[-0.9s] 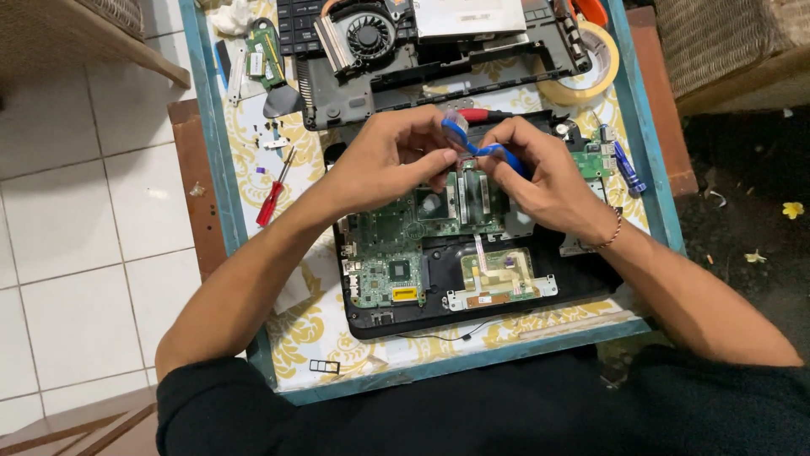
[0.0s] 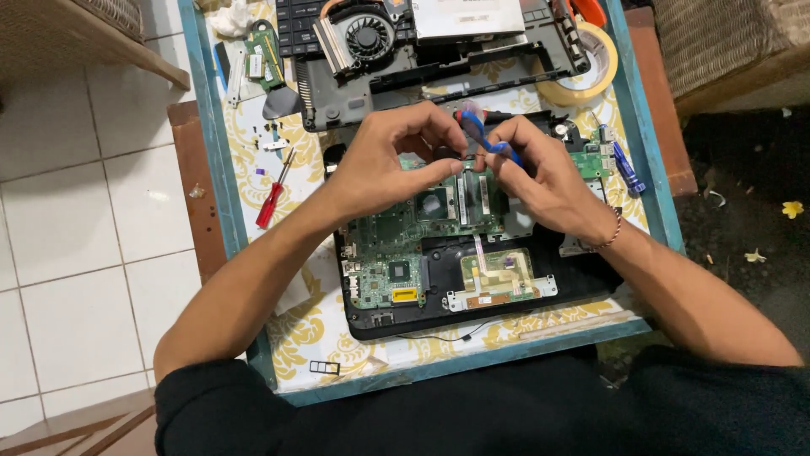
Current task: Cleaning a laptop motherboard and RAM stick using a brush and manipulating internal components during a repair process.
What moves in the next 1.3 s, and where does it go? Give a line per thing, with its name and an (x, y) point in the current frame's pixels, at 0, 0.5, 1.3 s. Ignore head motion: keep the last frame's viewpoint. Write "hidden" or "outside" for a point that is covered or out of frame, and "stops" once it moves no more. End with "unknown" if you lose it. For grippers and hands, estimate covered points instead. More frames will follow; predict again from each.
blue toothbrush: (491, 143) (501, 126) (502, 130)

